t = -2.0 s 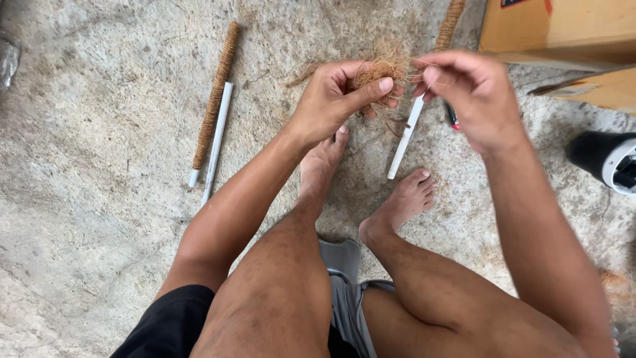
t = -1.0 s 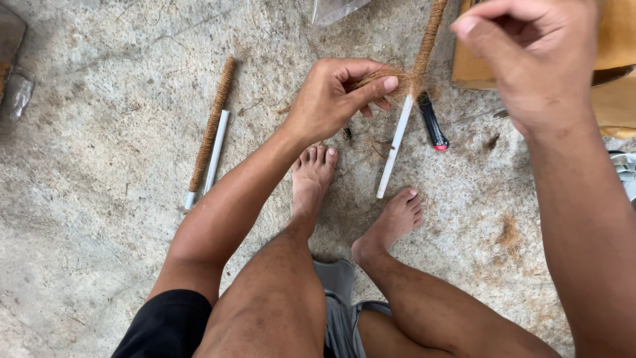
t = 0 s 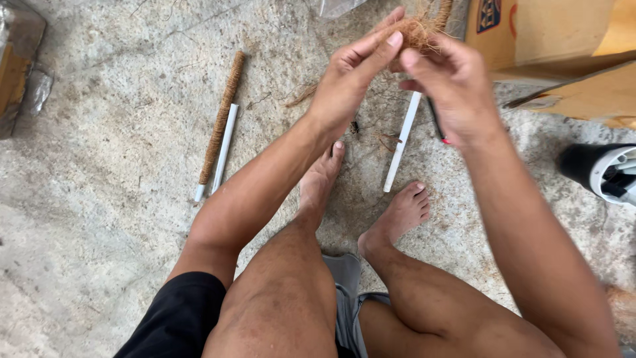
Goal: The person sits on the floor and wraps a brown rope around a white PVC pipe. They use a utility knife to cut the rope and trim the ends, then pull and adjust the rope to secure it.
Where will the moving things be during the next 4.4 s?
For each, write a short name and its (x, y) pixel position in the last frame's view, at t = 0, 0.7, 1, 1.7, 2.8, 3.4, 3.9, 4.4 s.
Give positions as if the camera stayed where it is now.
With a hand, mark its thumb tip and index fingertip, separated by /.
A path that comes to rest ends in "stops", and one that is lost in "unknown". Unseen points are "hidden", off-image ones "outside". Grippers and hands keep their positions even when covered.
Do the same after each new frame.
clump of brown coconut fiber: (415, 36) (404, 77) (403, 92) (407, 118) (369, 144) (347, 132) (359, 147) (359, 155)
left hand: (389, 46)/(404, 27) (405, 37)/(409, 28) unknown
right hand: (407, 63)/(403, 47) (408, 67)/(398, 62) (404, 83)/(397, 80) (410, 112)/(405, 112) (363, 146)/(364, 142) (346, 134)/(343, 134) (359, 156)/(361, 153) (360, 162)/(359, 160)

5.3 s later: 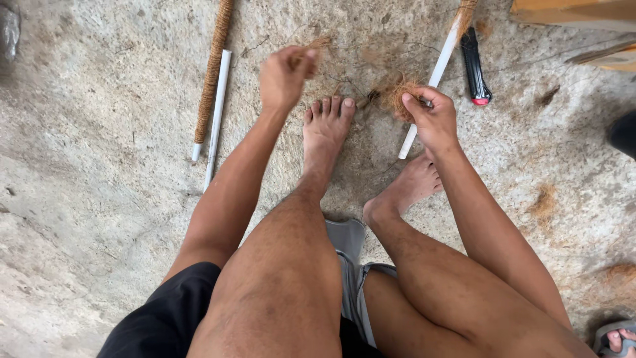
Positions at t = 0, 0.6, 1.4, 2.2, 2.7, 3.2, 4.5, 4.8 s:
clump of brown coconut fiber: (402, 97) (445, 81) (419, 84) (412, 74) (441, 79) (493, 67) (387, 78) (421, 71)
small tuft of brown coconut fiber: (310, 52) (328, 41) (378, 69) (373, 66) (331, 33) (331, 105) (347, 72) (328, 57)
left hand: (310, 50)/(310, 51) (329, 39)/(337, 35) (394, 72)/(395, 64) (392, 68)/(393, 63) (350, 35)/(352, 35) (338, 114)/(334, 110) (360, 73)/(365, 63) (325, 61)/(330, 55)
right hand: (404, 96)/(403, 95) (445, 73)/(440, 75) (422, 77)/(424, 70) (407, 83)/(408, 70) (439, 74)/(441, 65) (485, 60)/(491, 55) (368, 84)/(375, 68) (399, 70)/(402, 65)

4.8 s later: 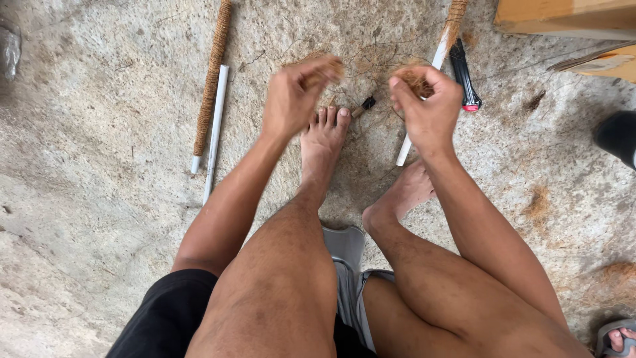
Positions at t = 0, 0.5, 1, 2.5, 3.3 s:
clump of brown coconut fiber: (412, 82) (408, 85) (384, 68) (401, 56) (408, 63)
small tuft of brown coconut fiber: (324, 72) (306, 51) (334, 43) hidden hidden
left hand: (321, 75)/(325, 70) (307, 55)/(312, 52) (338, 39)/(347, 33) (393, 72)/(394, 41) (372, 79)/(369, 56)
right hand: (392, 81)/(394, 77) (389, 92)/(391, 82) (362, 74)/(362, 65) (407, 68)/(402, 51) (404, 79)/(419, 50)

